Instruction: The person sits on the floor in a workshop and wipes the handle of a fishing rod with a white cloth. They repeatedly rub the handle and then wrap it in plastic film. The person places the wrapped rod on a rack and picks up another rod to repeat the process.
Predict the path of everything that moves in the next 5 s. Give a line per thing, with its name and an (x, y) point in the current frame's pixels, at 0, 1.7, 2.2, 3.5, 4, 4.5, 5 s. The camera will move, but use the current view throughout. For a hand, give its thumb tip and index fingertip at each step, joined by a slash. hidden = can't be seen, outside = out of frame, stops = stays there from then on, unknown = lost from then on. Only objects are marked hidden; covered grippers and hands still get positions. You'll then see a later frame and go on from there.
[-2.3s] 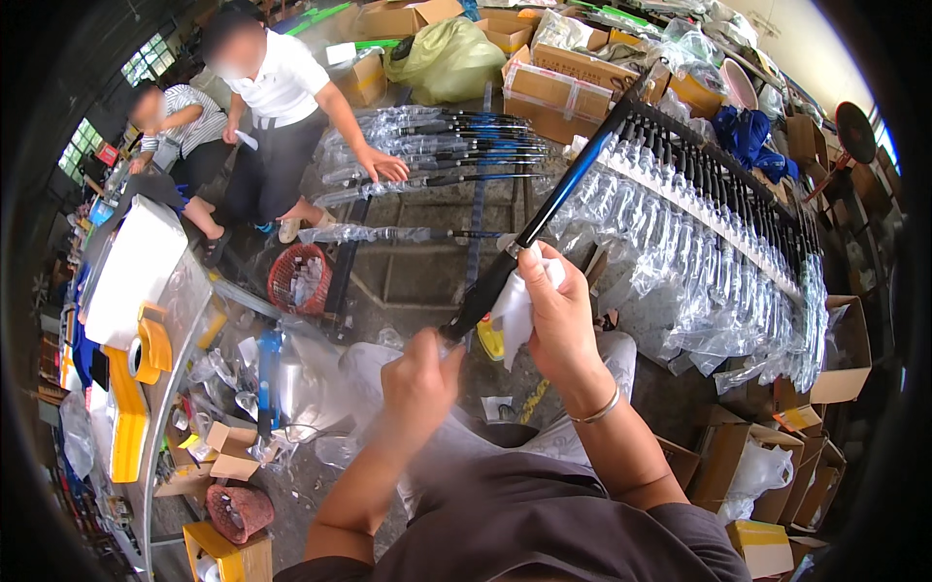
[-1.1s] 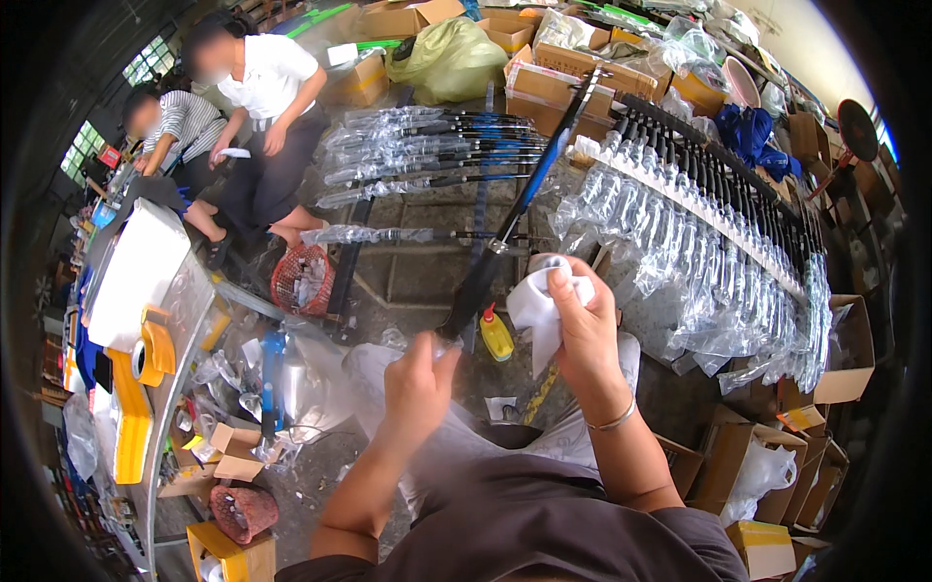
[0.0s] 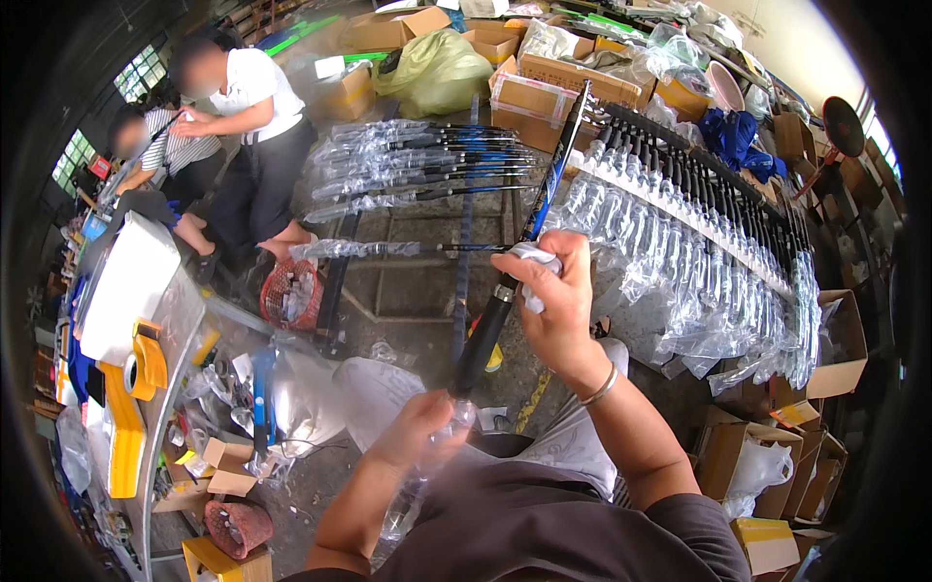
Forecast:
black and blue fishing rod with plastic-wrapped handle: (489, 327) (495, 327) (508, 313) (441, 251) (448, 251) (459, 250) (440, 251)
white cloth: (534, 269) (546, 264) (562, 243) (538, 282) (508, 277) (513, 284) (496, 269)
left hand: (447, 401)/(469, 414) (463, 400)/(458, 397) (463, 391)/(484, 409) (449, 322)/(450, 333) (449, 326)/(438, 329) (449, 326)/(434, 329) (440, 330)/(425, 325)
right hand: (527, 287)/(501, 260) (530, 275)/(525, 253) (546, 254)/(539, 230) (530, 279)/(535, 277) (508, 268)/(513, 246) (542, 255)/(515, 242) (535, 242)/(503, 220)

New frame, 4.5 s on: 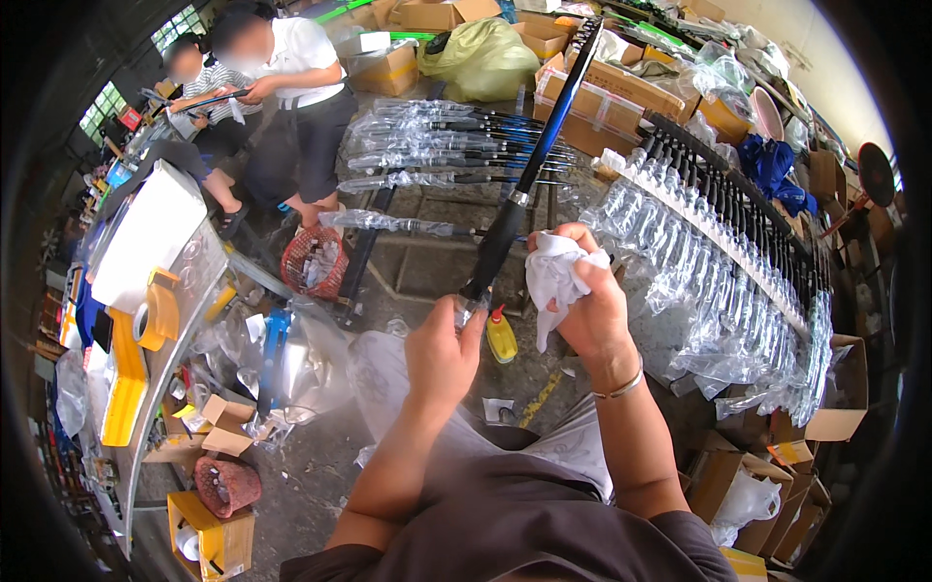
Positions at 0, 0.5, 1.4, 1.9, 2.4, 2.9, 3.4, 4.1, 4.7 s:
black and blue fishing rod with plastic-wrapped handle: (501, 237) (482, 236) (476, 238) (519, 260) (500, 234) (514, 254) (530, 263) (535, 278) (539, 275)
white cloth: (555, 278) (538, 262) (546, 314) (537, 317) (519, 344) (582, 305) (529, 299) (556, 289) (555, 302)
left hand: (481, 312)/(465, 313) (471, 315)/(456, 308) (470, 320)/(459, 322) (521, 346)/(506, 327) (486, 329)/(485, 326) (500, 333)/(486, 329) (502, 345)/(488, 332) (503, 354)/(487, 346) (510, 351)/(508, 352)
right hand: (589, 253)/(561, 237) (580, 241)/(551, 214) (579, 315)/(572, 280) (541, 324)/(561, 258) (549, 338)/(518, 338) (572, 291)/(578, 279) (535, 323)/(515, 295) (552, 305)/(539, 276) (548, 323)/(534, 291)

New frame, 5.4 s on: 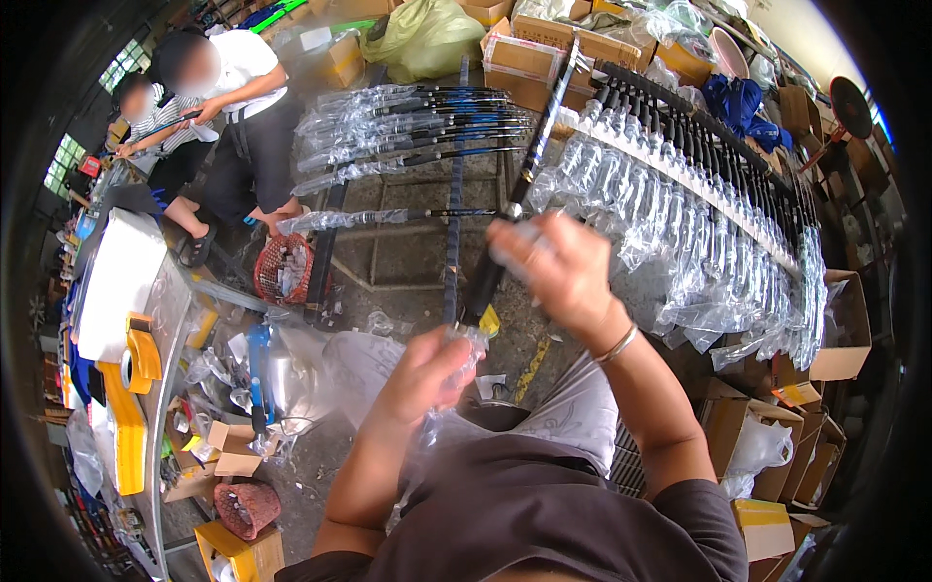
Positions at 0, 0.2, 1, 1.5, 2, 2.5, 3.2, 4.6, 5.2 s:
black and blue fishing rod with plastic-wrapped handle: (491, 265) (495, 251) (503, 253) (499, 259) (498, 272) (490, 274) (489, 265) (520, 284) (499, 315)
white cloth: (515, 244) (518, 270) (518, 262) (559, 303) (559, 223) (549, 249) (552, 279) (530, 325) (518, 326)
left hand: (464, 340)/(476, 354) (474, 344)/(471, 347) (476, 343)/(455, 335) (474, 342)/(453, 341) (469, 352)/(464, 352) (436, 350)/(473, 382) (434, 340)/(471, 381) (490, 348)/(480, 366) (456, 363)/(460, 385)
right hand: (518, 261)/(500, 231) (511, 289)/(492, 262) (517, 282)/(499, 254) (554, 278)/(547, 254) (548, 246)/(540, 216) (540, 243)/(542, 217) (551, 242)/(559, 227) (558, 256)/(534, 260) (528, 252)/(503, 277)

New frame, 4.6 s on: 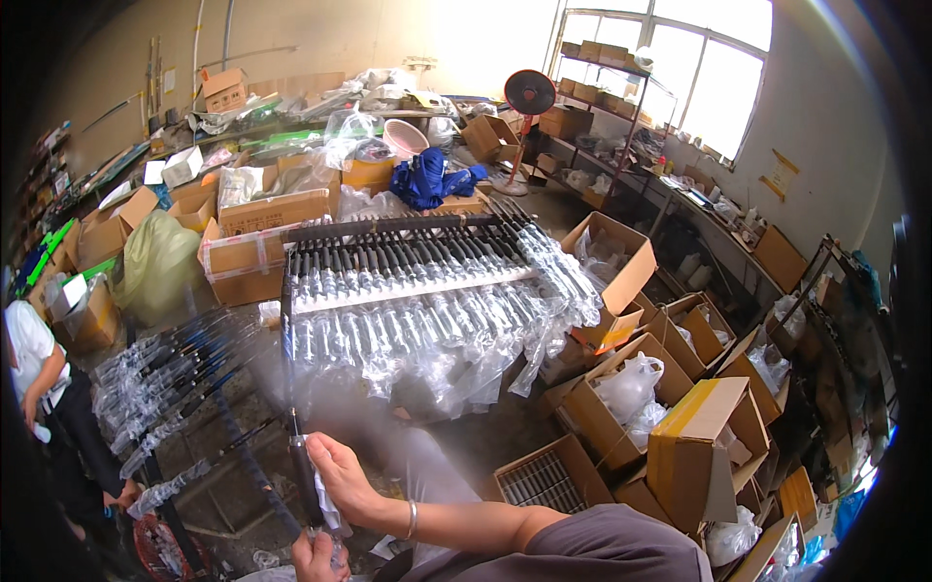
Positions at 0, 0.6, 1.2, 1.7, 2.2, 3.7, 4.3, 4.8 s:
black and blue fishing rod with plastic-wrapped handle: (304, 474) (312, 504) (286, 505) (282, 500) (279, 500) (275, 453) stops
white cloth: (329, 499) (327, 504) (326, 471) (321, 458) (345, 437) (302, 508) (315, 423) (297, 520)
left hand: (322, 531)/(329, 547) (313, 555)/(334, 568) (294, 558)/(323, 565) (294, 553)/(313, 557) (291, 547)/(309, 558) (304, 525)/(287, 530) (297, 533)/(277, 531) (300, 531)/(279, 535)
right hand: (307, 440)/(296, 453) (291, 449)/(290, 477) (322, 452)/(315, 468) (344, 440)/(322, 445) (338, 457)/(349, 451) (324, 513)/(297, 511) (312, 459)/(297, 449) (313, 519)/(297, 513)

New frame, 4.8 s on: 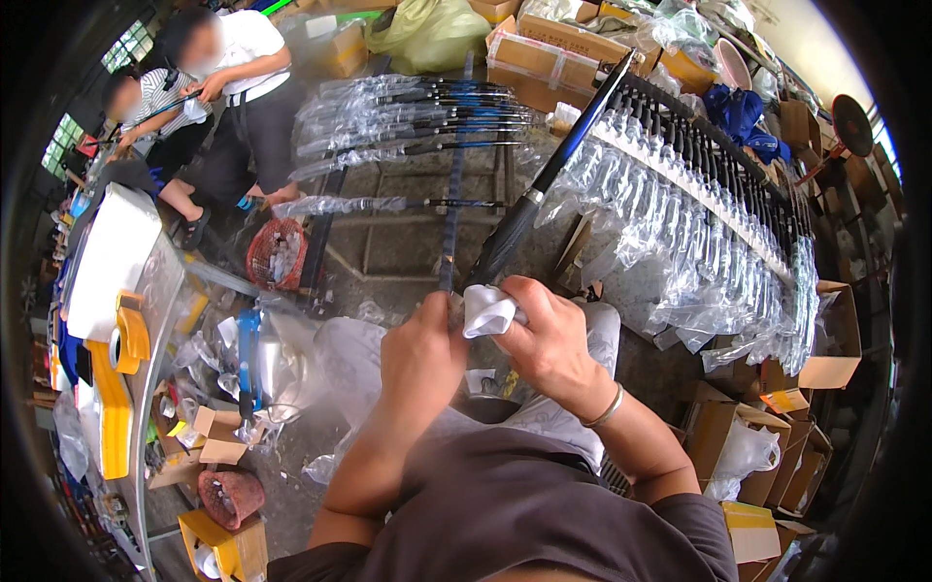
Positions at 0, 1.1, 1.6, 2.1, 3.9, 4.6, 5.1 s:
black and blue fishing rod with plastic-wrapped handle: (510, 234) (510, 244) (508, 244) (507, 248) (486, 251) (495, 240) (497, 244)
white cloth: (488, 310) (504, 297) (500, 297) (482, 339) (540, 233) (507, 296) (549, 236)
left hand: (472, 321)/(448, 310) (475, 330)/(452, 316) (475, 337)/(455, 328) (468, 335)/(455, 320) (429, 329)/(467, 365) (473, 330)/(463, 320) (464, 335)/(478, 345)
right hand: (504, 321)/(497, 304) (524, 311)/(506, 301) (513, 315)/(507, 299) (506, 339)/(499, 329) (523, 252)/(511, 226) (518, 316)/(503, 299) (537, 268)/(533, 247)

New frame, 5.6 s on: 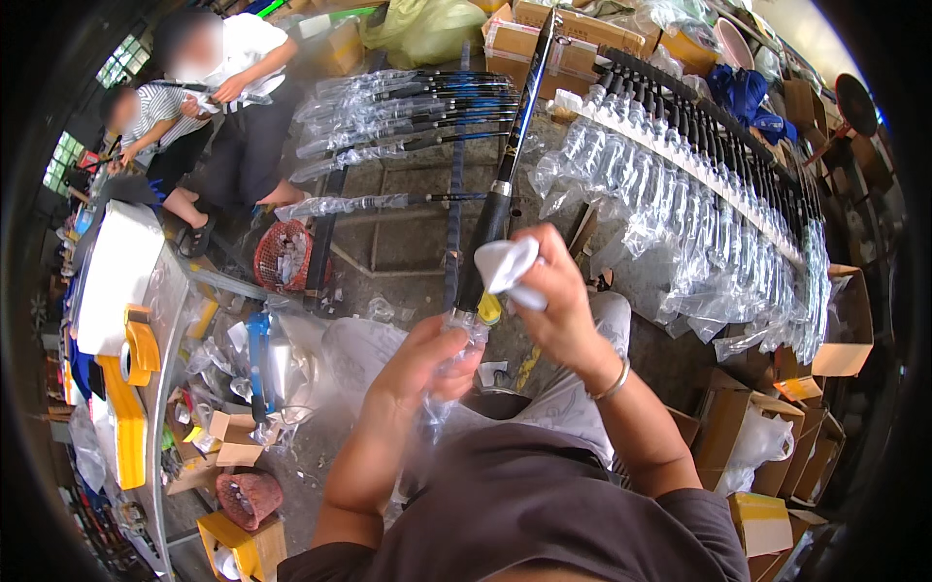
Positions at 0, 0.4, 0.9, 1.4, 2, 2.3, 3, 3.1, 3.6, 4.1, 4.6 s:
black and blue fishing rod with plastic-wrapped handle: (488, 233) (475, 226) (474, 228) (503, 229) (489, 221) (483, 220) (430, 138) (436, 131) (451, 135) (495, 167) (485, 144)
white cloth: (508, 268) (523, 305) (517, 295) (538, 246) (544, 250) (494, 328) (516, 375) (521, 378) (525, 390) (524, 103) (534, 341)
left hand: (463, 333)/(476, 347) (446, 320)/(466, 339) (442, 326)/(469, 342) (474, 319)/(487, 334) (477, 306)/(466, 299) (468, 305)/(449, 298) (457, 169)/(462, 184) (461, 163)/(466, 179) (452, 169)/(483, 187) (465, 236)/(510, 265) (494, 190)/(503, 208)
right hand: (513, 290)/(497, 272) (542, 316)/(528, 300) (520, 309)/(523, 291) (547, 205)/(506, 206) (539, 277)/(533, 243) (515, 336)/(494, 311) (494, 385)/(493, 362) (497, 392)/(494, 374) (513, 385)/(504, 375) (551, 155)/(520, 120) (537, 309)/(530, 330)

